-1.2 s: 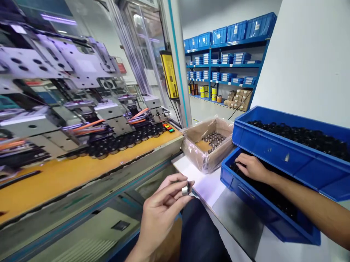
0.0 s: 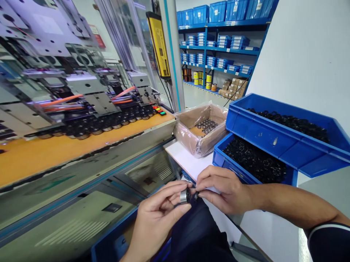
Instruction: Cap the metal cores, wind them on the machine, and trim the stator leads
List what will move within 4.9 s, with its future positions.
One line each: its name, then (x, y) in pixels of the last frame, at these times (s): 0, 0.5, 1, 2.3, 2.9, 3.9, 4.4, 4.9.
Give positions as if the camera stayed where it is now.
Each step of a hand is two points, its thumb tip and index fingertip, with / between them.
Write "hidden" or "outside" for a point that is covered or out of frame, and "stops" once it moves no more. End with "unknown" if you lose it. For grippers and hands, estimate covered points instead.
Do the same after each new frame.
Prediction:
silver metal stator core: (184, 196) (190, 196) (189, 199) (188, 200) (192, 201) (170, 201) (162, 192) (171, 194)
black plastic end cap: (195, 195) (198, 195) (195, 198) (193, 201) hidden (164, 204) hidden hidden
left hand: (188, 204)/(186, 189) (198, 205)/(193, 183) (199, 205)/(191, 187) (197, 207)/(190, 188) (199, 207)/(193, 191) (180, 207)/(169, 191) (169, 200)/(165, 187) (180, 206)/(178, 184)
right hand: (200, 195)/(195, 194) (201, 204)/(195, 191) (197, 203)/(194, 192) (198, 202)/(194, 195) (202, 209)/(194, 197) unknown

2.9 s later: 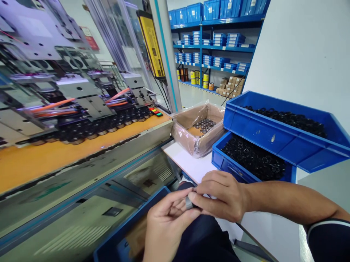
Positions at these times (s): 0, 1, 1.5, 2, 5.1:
silver metal stator core: (189, 203) (167, 204) (159, 195) (168, 197) (168, 213)
left hand: (198, 208)/(190, 192) (178, 209)/(165, 194) (166, 203)/(162, 190) (177, 209)/(175, 186) unknown

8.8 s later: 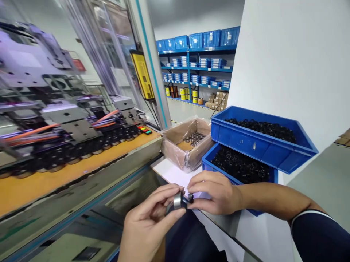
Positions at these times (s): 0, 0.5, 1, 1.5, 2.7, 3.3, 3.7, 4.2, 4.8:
silver metal stator core: (178, 201) (183, 195) (185, 199) (183, 200) (184, 200) (183, 200) (183, 199) (188, 196) (185, 202)
left hand: (183, 209)/(177, 193) (189, 202)/(184, 187) (192, 204)/(188, 189) (190, 207)/(184, 193) (192, 209)/(186, 191) (190, 211)/(184, 190) (188, 213)/(187, 193) (191, 213)/(191, 189) (184, 207)/(184, 193)
right hand: (188, 210)/(189, 194) (190, 200)/(190, 191) (190, 201)/(188, 195) (190, 200)/(189, 193) (191, 206)/(189, 195) (192, 208)/(189, 194) (190, 212)/(189, 196) (199, 200)/(192, 195) (194, 205)/(182, 201)

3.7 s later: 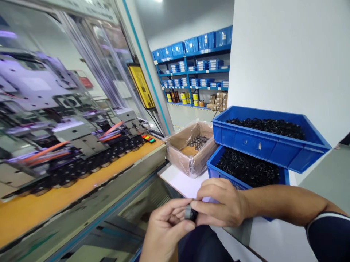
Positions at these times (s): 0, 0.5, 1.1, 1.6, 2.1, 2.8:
silver metal stator core: (188, 213) (194, 207) (190, 216) (194, 212) (197, 209) (178, 217)
left hand: (194, 227)/(192, 205) (197, 228)/(196, 200) (189, 222)/(188, 206) unknown
right hand: (195, 227)/(193, 209) (206, 210)/(198, 206) (199, 219)/(186, 216) (257, 105)/(258, 108) (255, 123)/(258, 122) (191, 229)/(184, 223)

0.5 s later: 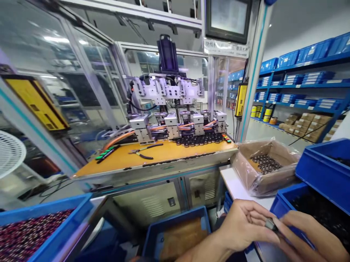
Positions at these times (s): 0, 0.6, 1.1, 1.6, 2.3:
silver metal stator core: (271, 225) (279, 231) (275, 230) (272, 229) (254, 220)
left hand: (286, 250)/(273, 220) (275, 235)/(275, 220) unknown
right hand: (281, 241)/(275, 228) (293, 244)/(279, 227) outside outside (272, 243)/(268, 231)

